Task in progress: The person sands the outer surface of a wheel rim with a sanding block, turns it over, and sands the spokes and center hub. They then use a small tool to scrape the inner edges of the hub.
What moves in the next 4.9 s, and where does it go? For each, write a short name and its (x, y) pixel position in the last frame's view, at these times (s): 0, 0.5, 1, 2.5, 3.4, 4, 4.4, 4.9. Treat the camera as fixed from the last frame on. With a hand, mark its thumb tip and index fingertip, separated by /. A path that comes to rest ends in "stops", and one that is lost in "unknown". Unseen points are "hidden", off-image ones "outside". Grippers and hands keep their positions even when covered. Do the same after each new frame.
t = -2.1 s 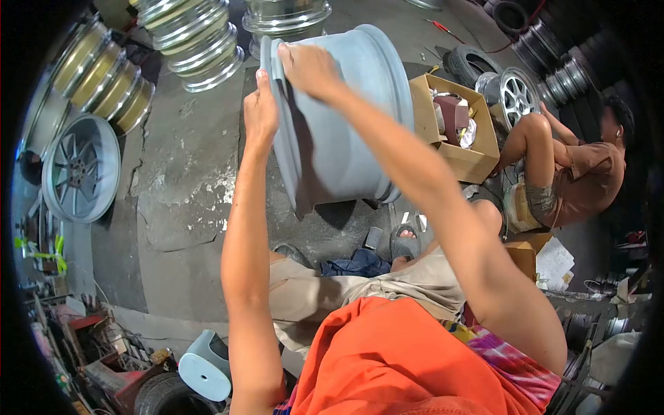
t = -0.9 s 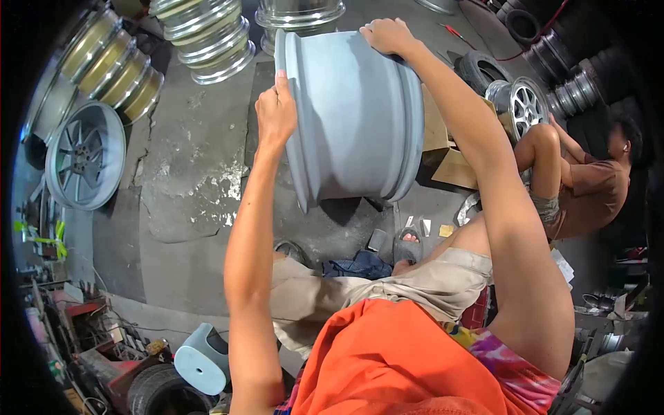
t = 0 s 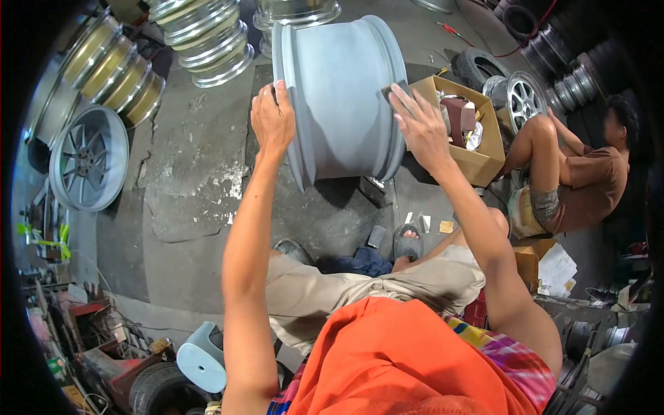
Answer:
grey sanding block: (395, 91) (401, 114) (401, 128) (382, 183) (304, 66) (320, 45) (385, 87) (401, 116)
left hand: (281, 85)/(277, 90) (282, 81)/(276, 84) (283, 84)/(279, 88) (299, 156)/(299, 171) (273, 74)/(288, 81) (277, 67)/(289, 81) (281, 64)/(287, 75) (276, 40)/(279, 57)
right hand: (401, 119)/(393, 96) (409, 132)/(399, 113) (407, 149)/(399, 130) (391, 171)/(392, 173) (305, 81)/(300, 67) (321, 52)/(319, 43) (388, 110)/(378, 89) (394, 137)/(395, 116)

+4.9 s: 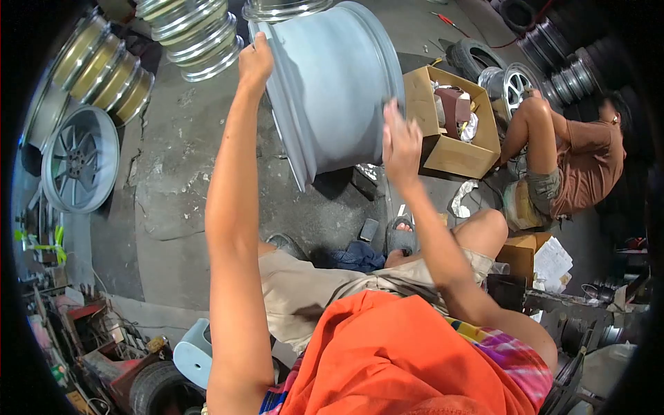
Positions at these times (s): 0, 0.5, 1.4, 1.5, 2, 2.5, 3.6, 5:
grey primed wheel rim: (330, 93) (330, 94) (329, 92) (330, 93) (331, 103) (333, 112) (331, 101) (330, 95)
grey sanding block: (392, 108) (370, 144) (264, 98) (275, 131) (250, 43) (251, 31) (323, 183) (317, 143)
left hand: (261, 31)/(266, 48) (244, 48)/(265, 54) (273, 85)/(275, 76) (264, 83)/(279, 83) (264, 107)/(289, 103) (263, 112)/(294, 118) (242, 74)/(258, 82) (331, 235)/(311, 230)
right hand: (385, 129)/(386, 108) (368, 170)/(365, 150) (272, 115)/(262, 97) (281, 141)/(270, 122) (246, 55)/(248, 51) (244, 36)/(251, 37) (329, 197)/(318, 180) (324, 159)/(315, 139)

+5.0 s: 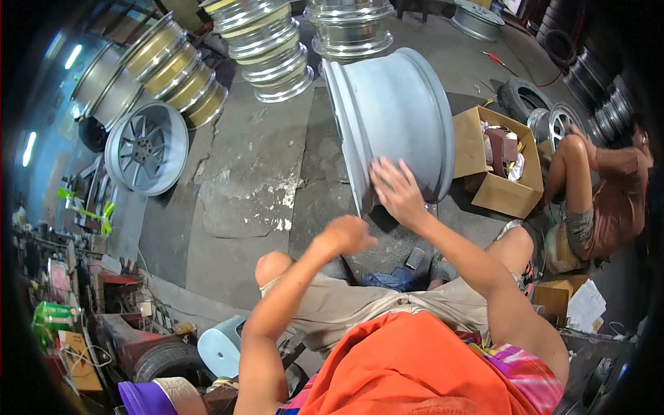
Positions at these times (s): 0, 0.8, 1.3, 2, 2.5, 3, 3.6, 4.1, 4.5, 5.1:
grey primed wheel rim: (390, 127) (390, 125) (394, 158) (390, 139) (393, 147) (392, 144) (391, 139) (390, 142) (392, 133) (393, 119)
grey sanding block: (377, 166) (383, 178) (385, 88) (348, 106) (332, 76) (325, 82) (329, 125) (332, 63) (355, 161) (347, 164)
left hand: (380, 247)/(363, 242) (363, 209)/(361, 204) (351, 169)/(354, 176) (329, 129)/(350, 125) (325, 158)/(353, 164) (323, 160)/(350, 177) (308, 157)/(348, 147) (324, 150)/(350, 168) (306, 150)/(329, 150) (343, 191)/(352, 194)
right hand: (382, 180)/(376, 162) (392, 193)/(381, 180) (388, 100)/(385, 90) (344, 119)/(343, 107) (329, 86)/(332, 85) (324, 96)/(322, 90) (327, 142)/(326, 126) (326, 64)/(332, 68) (355, 176)/(348, 157) (348, 178)/(338, 162)

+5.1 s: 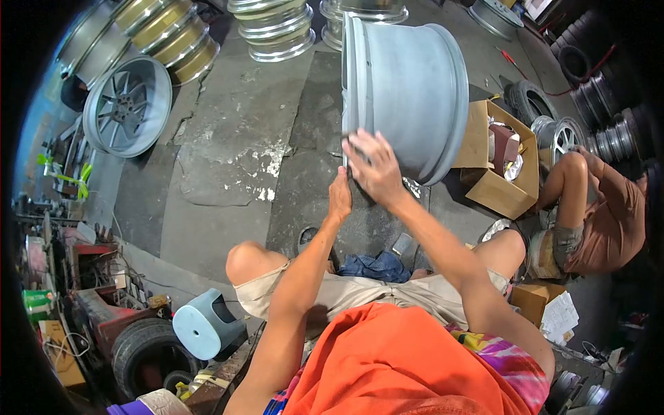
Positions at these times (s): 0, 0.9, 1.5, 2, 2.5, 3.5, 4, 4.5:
grey primed wheel rim: (405, 99) (407, 120) (410, 134) (406, 120) (404, 108) (367, 112) (376, 101) (383, 92)
grey sanding block: (352, 141) (364, 45) (347, 53) (346, 121) (354, 150) (401, 233) (390, 231) (378, 204)
left hand: (339, 168)/(347, 171) (348, 172)/(350, 185) (303, 101)/(349, 107) (293, 91)/(339, 90) (325, 41)/(345, 47) (332, 39)/(326, 45) (326, 90)/(309, 89) (323, 102)/(311, 110)
right hand: (350, 157)/(343, 138) (360, 52)/(359, 50) (345, 68)/(339, 61) (345, 144)/(340, 123) (351, 172)/(352, 151) (407, 221)/(398, 226) (396, 225)/(392, 231) (369, 209)/(367, 206)

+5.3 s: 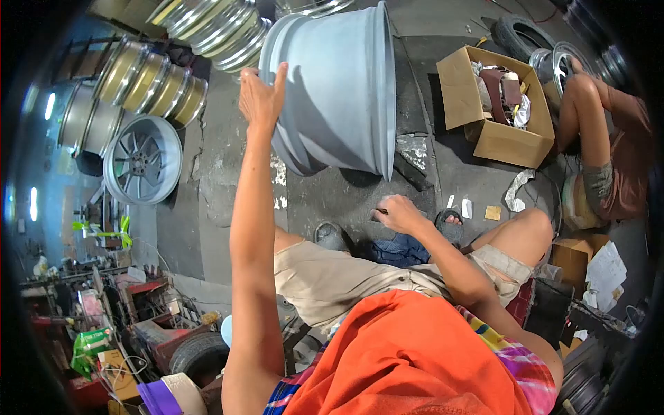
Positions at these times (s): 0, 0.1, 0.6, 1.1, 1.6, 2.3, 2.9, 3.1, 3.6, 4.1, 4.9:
grey primed wheel rim: (330, 91) (332, 91) (328, 98) (337, 107) (348, 115) (340, 169) (315, 143) (310, 146) (309, 155) (313, 151) (303, 167)
grey sanding block: (379, 215) (381, 213) (401, 214) (404, 223) (404, 216) (432, 215) (451, 214) (449, 213) (429, 190) (420, 197) (414, 218)
left hand: (286, 68)/(256, 73) (288, 62)/(255, 67) (259, 61)/(239, 63) (309, 13)/(293, 8) (355, 19)/(322, 23) (295, 63)/(298, 60) (234, 71)/(235, 69) (222, 83)/(225, 82) (215, 96)/(219, 95) (230, 80)/(233, 83) (230, 122)/(232, 110)
right hand: (375, 213)/(381, 212) (378, 213)/(384, 211) (396, 213)/(402, 214) (397, 215)/(401, 216) (398, 209)/(405, 209) (406, 209)/(409, 208) (457, 200)/(464, 203) (454, 203)/(461, 205) (425, 193)/(434, 191) (411, 201)/(423, 194) (406, 211)/(414, 200)

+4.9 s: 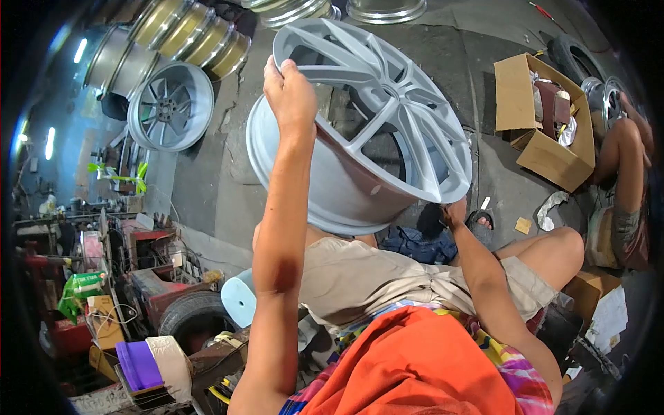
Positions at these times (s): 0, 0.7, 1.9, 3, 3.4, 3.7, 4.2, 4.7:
grey primed wheel rim: (358, 127) (356, 132) (363, 120) (347, 141) (351, 136) (348, 134) (348, 134) (340, 145)
grey sanding block: (445, 213) hidden (470, 150) (441, 198) (433, 127) (390, 136) (391, 113) (437, 126)
left hand: (286, 60)/(288, 50) (327, 70)/(308, 41) (324, 45)/(318, 21) (324, 49)/(348, 23) (360, 79)/(362, 63) (371, 107)/(365, 85) (376, 92)/(370, 89) (335, 70)/(331, 51)
right hand: (439, 204)/(449, 194) (446, 199)/(451, 192) (478, 159)/(471, 152) (441, 213)/(441, 199) (435, 139)/(431, 127) (403, 124)/(400, 113) (410, 107)/(392, 105) (435, 131)/(432, 114)

